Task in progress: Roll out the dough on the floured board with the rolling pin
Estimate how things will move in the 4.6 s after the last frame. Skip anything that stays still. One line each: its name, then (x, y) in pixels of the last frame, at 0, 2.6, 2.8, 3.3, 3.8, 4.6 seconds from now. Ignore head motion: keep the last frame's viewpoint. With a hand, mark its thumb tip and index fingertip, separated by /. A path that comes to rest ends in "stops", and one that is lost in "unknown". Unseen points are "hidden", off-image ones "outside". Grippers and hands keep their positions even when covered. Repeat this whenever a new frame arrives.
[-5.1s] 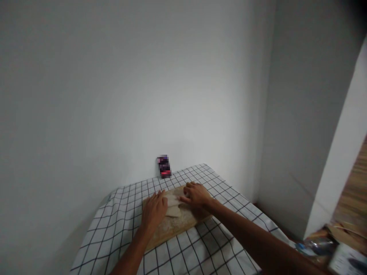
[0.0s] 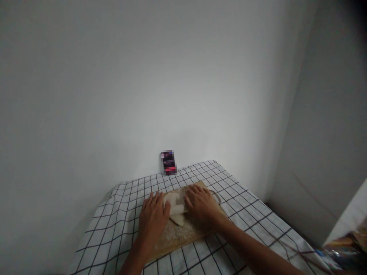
wooden rolling pin: (177, 209) (170, 196) (172, 197) (176, 218) (175, 208) (176, 206)
left hand: (166, 204)/(164, 196) (159, 180)/(157, 189) (160, 184)/(159, 192) (162, 217)/(163, 206) (166, 205)/(165, 198) (167, 200)/(165, 195)
right hand: (186, 200)/(186, 199) (175, 176)/(178, 177) (176, 179)/(180, 181) (185, 217)/(184, 204) (180, 196)/(179, 190) unknown

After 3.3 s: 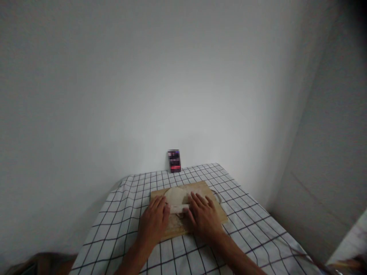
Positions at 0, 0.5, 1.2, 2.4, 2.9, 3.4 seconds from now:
wooden rolling pin: (178, 209) (178, 201) (180, 199) (177, 194) (177, 189) (176, 199)
left hand: (167, 206)/(168, 197) (170, 196)/(170, 191) (171, 193)/(170, 189) (170, 186)/(170, 187) (171, 176)/(167, 187) (168, 195)/(169, 187)
right hand: (187, 209)/(187, 199) (184, 191)/(183, 186) unknown

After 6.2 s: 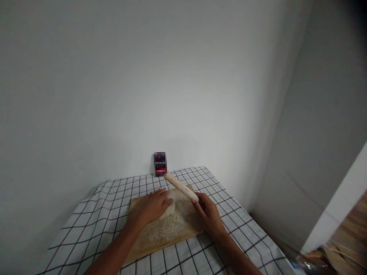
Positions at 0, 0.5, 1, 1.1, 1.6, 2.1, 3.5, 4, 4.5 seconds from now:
wooden rolling pin: (183, 188) (183, 186) (185, 186) (191, 182) (196, 179) (184, 186) (167, 195) (169, 206) (168, 198)
flat sheet of dough: (167, 206) (154, 217) (167, 197) (179, 199) (186, 199) (163, 211) (167, 210) stops
left hand: (170, 201)/(171, 193) (162, 208)/(159, 206) (151, 217)/(161, 211) (151, 220)/(157, 220) (192, 206)/(191, 193) (148, 180)/(155, 181) (156, 184)/(154, 190) (159, 201)/(161, 194) (158, 189)/(158, 185)
right hand: (193, 199)/(191, 197) (194, 198)/(192, 196) (197, 197)/(195, 196) (200, 194)/(198, 194) (204, 191)/(201, 192) (196, 194)/(196, 204) (169, 179)/(174, 187) (177, 197)/(174, 198) (171, 182)/(173, 187)

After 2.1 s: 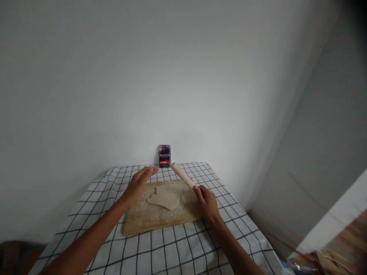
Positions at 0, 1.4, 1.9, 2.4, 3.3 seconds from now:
wooden rolling pin: (185, 178) (168, 185) (169, 195) (170, 188) (168, 190)
left hand: (153, 169)/(159, 171) (159, 174)/(157, 179) (161, 190)/(163, 183) (160, 179)/(161, 176) (160, 181)/(159, 180)
right hand: (196, 187)/(195, 196) (171, 172)/(176, 179) (178, 188)/(175, 189) (173, 174)/(175, 179) (173, 181)/(175, 183)

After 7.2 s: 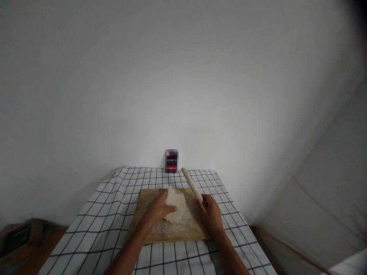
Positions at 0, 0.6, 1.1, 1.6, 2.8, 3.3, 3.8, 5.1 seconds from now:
wooden rolling pin: (194, 188) (198, 185) (198, 185) (186, 194) (174, 200) (175, 204) (175, 193) (175, 193)
flat sheet of dough: (175, 205) (164, 213) (172, 217) (166, 207) stops
left hand: (174, 208)/(173, 196) (163, 217)/(172, 212) (174, 234)/(177, 216) unknown
right hand: (198, 198)/(198, 199) (200, 197)/(199, 198) (202, 197)/(200, 197) (195, 197)/(199, 206) (184, 190)/(182, 190) (185, 199)/(182, 196) (182, 179)/(182, 183) (182, 179)/(185, 186)

